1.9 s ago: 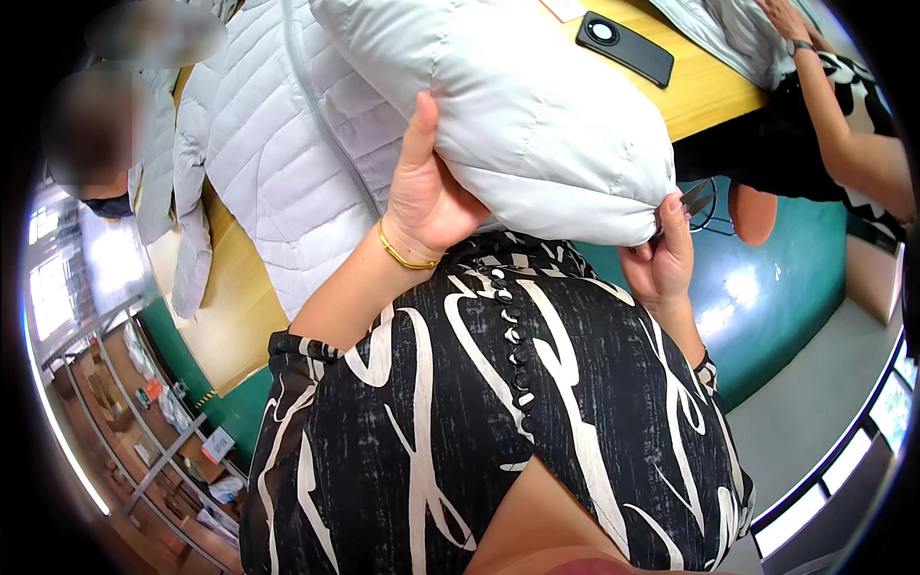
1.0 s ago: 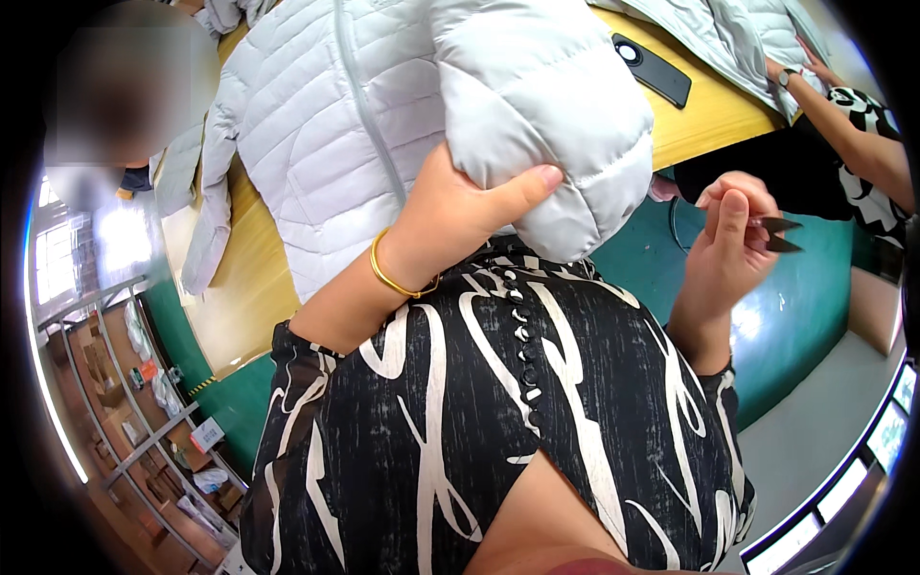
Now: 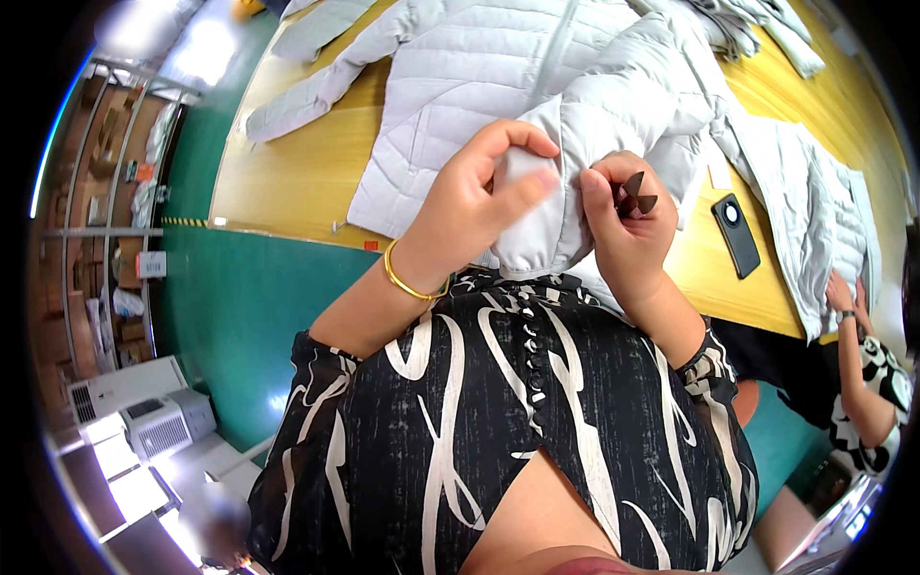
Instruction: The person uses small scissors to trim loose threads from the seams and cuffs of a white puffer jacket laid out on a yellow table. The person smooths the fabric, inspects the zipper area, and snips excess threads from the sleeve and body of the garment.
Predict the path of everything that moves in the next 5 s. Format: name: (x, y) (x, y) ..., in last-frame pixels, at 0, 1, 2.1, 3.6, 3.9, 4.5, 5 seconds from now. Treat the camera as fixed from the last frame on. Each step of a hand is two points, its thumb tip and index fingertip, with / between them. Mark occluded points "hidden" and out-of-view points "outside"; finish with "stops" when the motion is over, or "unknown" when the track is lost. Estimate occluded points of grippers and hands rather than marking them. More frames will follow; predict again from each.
white puffer jacket: (539, 93) (573, 126) (593, 127) (612, 133) (616, 137) stops
small black thread scissors: (634, 198) (696, 271) (697, 277) (695, 295) stops
left hand: (551, 175)/(548, 154) (637, 270)/(671, 223) (640, 269)/(671, 213) (659, 290)/(694, 233) stops
right hand: (582, 175)/(591, 187) (664, 256)/(677, 251) (685, 304)/(712, 254) (703, 323)/(714, 288) (705, 322)/(713, 282) (714, 326)/(723, 284) (705, 319)/(713, 289)

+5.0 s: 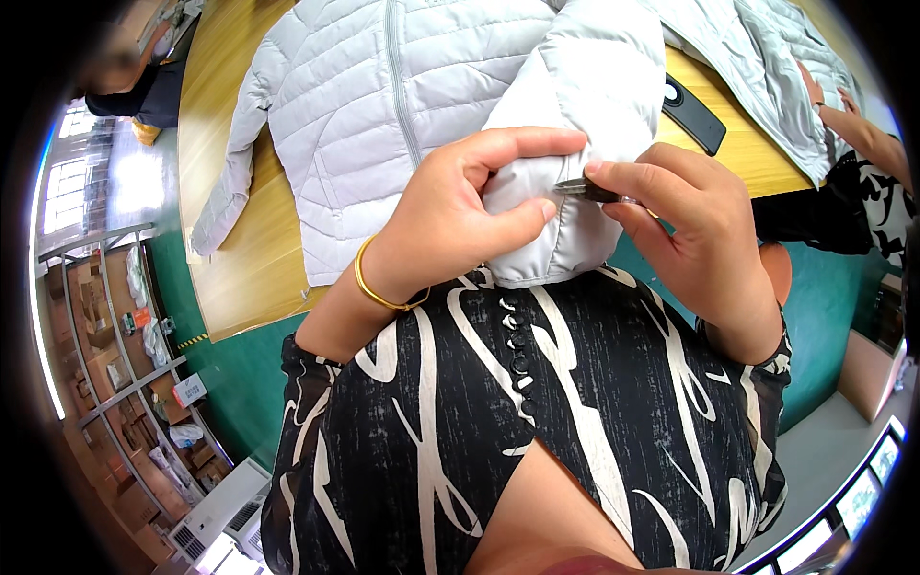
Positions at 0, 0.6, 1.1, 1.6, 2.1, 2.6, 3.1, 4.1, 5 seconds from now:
white puffer jacket: (437, 96) (437, 96) (427, 78) (443, 94) (416, 82) (419, 107) (435, 83) (437, 91) (443, 91)
small black thread scissors: (592, 190) (594, 190) (704, 131) (687, 178) (705, 159) (730, 171) (740, 176) (747, 166) (757, 168)
right hand: (625, 211)/(608, 179) (637, 210)/(612, 174) (673, 149)/(674, 135) (638, 170)/(663, 179) (650, 162)/(677, 160) (668, 164)/(695, 168) (680, 168)/(708, 171) (685, 153)/(712, 160) (695, 158)/(719, 161)

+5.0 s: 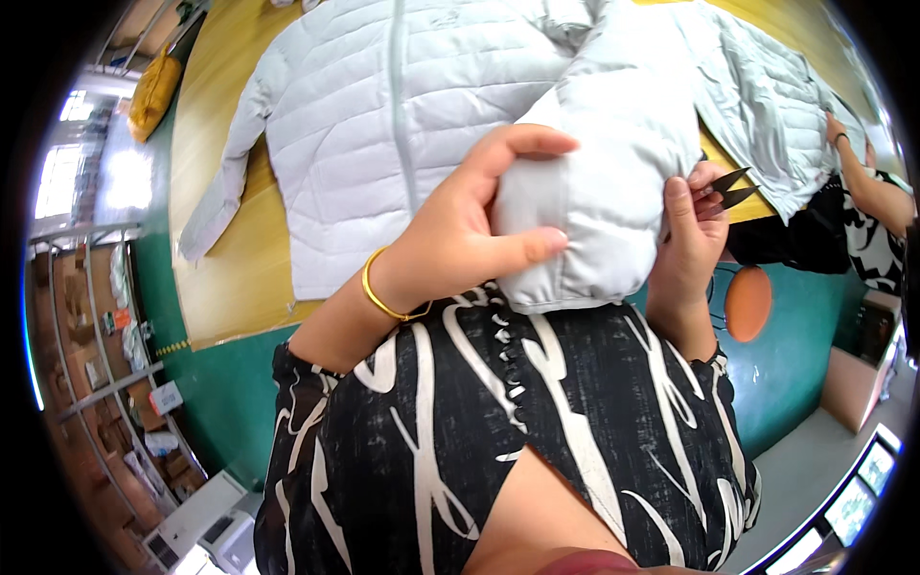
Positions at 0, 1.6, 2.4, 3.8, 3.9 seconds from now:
white puffer jacket: (446, 115) (489, 104) (437, 120) (416, 127) (416, 128)
small black thread scissors: (727, 190) (774, 209) hidden hidden hidden
left hand: (554, 239)/(569, 145) (653, 195)/(678, 223) (303, 171)/(332, 135) (275, 273)/(302, 259) (276, 275)/(303, 260)
right hand: (670, 182)/(692, 184) (751, 199)/(747, 181) (587, 211)/(570, 183) (490, 132)/(472, 119) (489, 134)/(470, 122)

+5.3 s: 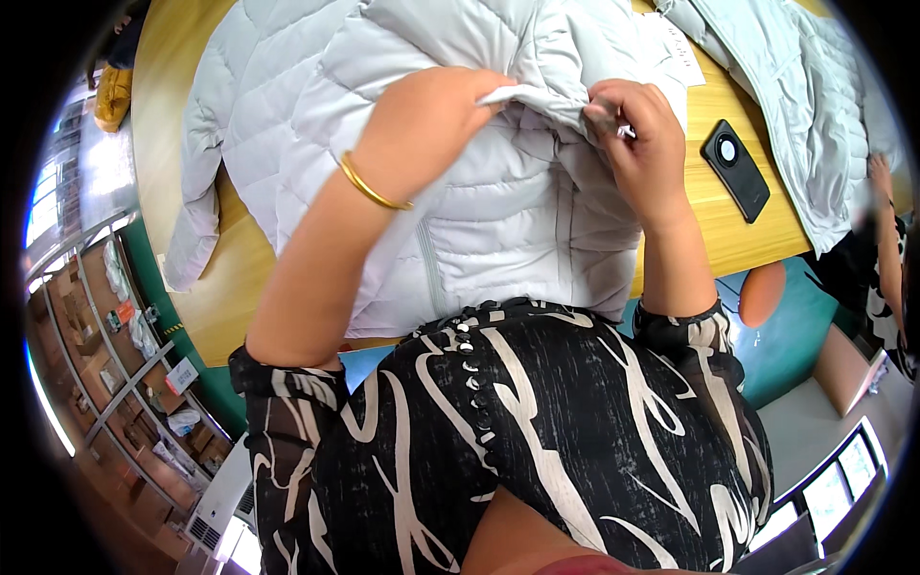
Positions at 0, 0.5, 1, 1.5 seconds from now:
white puffer jacket: (453, 151) (450, 126) (434, 128) (398, 163)
small black thread scissors: (621, 128) (627, 103) (663, 102) (671, 93)
left hand: (487, 109)/(503, 85) (481, 107)/(484, 101) (465, 169)/(457, 92) (369, 287)/(337, 252)
right hand: (591, 112)/(598, 102) (589, 95)/(591, 98) (616, 98)/(620, 96) (649, 77)/(641, 73)

